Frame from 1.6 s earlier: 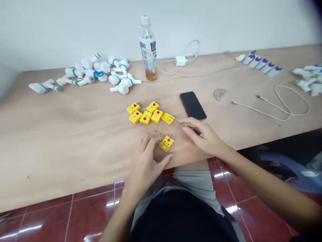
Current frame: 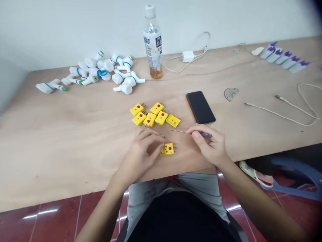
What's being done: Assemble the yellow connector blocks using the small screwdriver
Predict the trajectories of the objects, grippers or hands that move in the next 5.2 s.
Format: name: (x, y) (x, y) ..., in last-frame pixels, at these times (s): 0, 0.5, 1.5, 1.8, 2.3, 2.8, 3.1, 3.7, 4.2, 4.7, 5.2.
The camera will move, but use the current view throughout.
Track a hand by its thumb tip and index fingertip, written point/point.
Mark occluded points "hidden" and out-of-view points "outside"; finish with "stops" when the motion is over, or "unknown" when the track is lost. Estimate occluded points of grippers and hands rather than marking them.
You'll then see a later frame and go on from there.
small purple-handled screwdriver: (196, 134) (198, 133) (200, 133) (199, 133) (198, 133) (190, 147) (189, 148) (188, 152) (203, 142) (203, 131) (181, 138)
left hand: (161, 142)/(165, 144) (164, 146)/(170, 151) (164, 138)/(166, 142) (165, 151)/(169, 155) (166, 152)/(171, 145) (169, 151)/(169, 144) (169, 151)/(168, 144) (169, 152)/(168, 144) (166, 150)/(171, 148) (169, 150)/(171, 144) (170, 151)/(170, 145)
right hand: (191, 133)/(186, 134) (192, 133)/(187, 133) (194, 132)/(188, 133) (193, 133)/(188, 133) (203, 130)/(192, 135) (189, 145)/(184, 152) (190, 145)/(183, 153) (188, 150)/(182, 158) (194, 142)/(191, 145) (197, 132)/(191, 138) (191, 124)/(188, 145)

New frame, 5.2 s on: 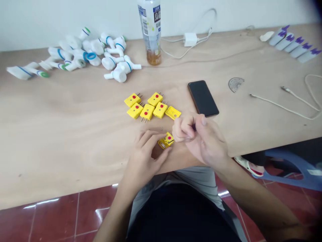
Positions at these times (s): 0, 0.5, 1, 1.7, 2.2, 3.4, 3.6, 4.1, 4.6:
small purple-handled screwdriver: (184, 133) (174, 137) (166, 146) (162, 154) (165, 149) (169, 141) (167, 144) (169, 146) (179, 136)
right hand: (197, 117)/(192, 141) (176, 133)/(164, 144) (169, 135)/(157, 135) (165, 140)/(153, 141) (163, 135)/(150, 134) (163, 138)/(156, 133) (165, 141)/(154, 140) (170, 138)/(158, 137) (165, 141)/(164, 140)

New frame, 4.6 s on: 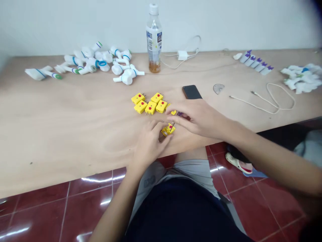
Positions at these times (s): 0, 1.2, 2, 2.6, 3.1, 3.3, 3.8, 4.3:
small purple-handled screwdriver: (180, 116) (174, 125) (175, 118) (179, 118) (178, 119) (177, 119) (168, 121) (169, 119)
right hand: (170, 120)/(169, 122) (173, 124)/(174, 125) (173, 121)/(175, 127) (176, 121)/(184, 128) (174, 121)/(180, 128) (174, 122)/(179, 128) (166, 121)/(172, 124) (171, 122)/(172, 125)

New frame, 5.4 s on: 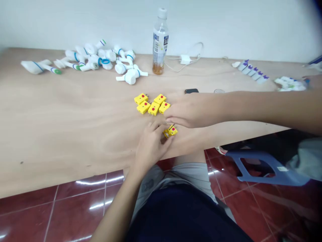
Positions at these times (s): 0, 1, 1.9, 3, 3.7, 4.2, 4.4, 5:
right hand: (174, 120)/(179, 125) (175, 118)/(177, 123) (176, 121)/(177, 124) (170, 122)/(170, 121) (170, 119)/(172, 120) (173, 122)/(173, 123) (171, 122)/(172, 124) (171, 121)/(172, 121)

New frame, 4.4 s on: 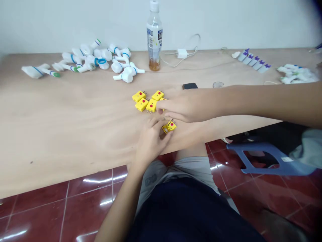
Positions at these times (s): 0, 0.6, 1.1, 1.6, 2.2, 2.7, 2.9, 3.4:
open yellow connector block: (170, 127) (169, 127) (169, 127) (170, 127) (162, 128) stops
small purple-handled screwdriver: (173, 117) (170, 115) (168, 112) (170, 112) (193, 97) (193, 88) (191, 91) (189, 94)
left hand: (170, 131)/(171, 124) (170, 131)/(170, 125) (170, 131)/(170, 124) (171, 130)/(170, 126) (161, 131)/(161, 121) (162, 106)/(161, 108) (161, 113)/(163, 114) (164, 116)/(163, 119)
right hand: (168, 118)/(169, 120) (167, 117)/(169, 117) (167, 112)/(175, 115) (169, 112)/(176, 117) (192, 92)/(191, 97) (197, 82)/(190, 88) (196, 87)/(190, 93) (192, 91)/(187, 95)

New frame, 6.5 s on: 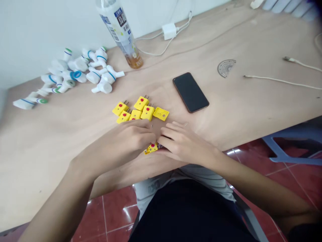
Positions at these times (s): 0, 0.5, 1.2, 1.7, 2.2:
small purple-handled screwdriver: (160, 145) (160, 146) (161, 143) (153, 127) (140, 135)
right hand: (161, 144)/(162, 144) (158, 147)/(160, 143) (158, 153)/(161, 144) (164, 93)/(162, 127) (137, 115)/(154, 137)

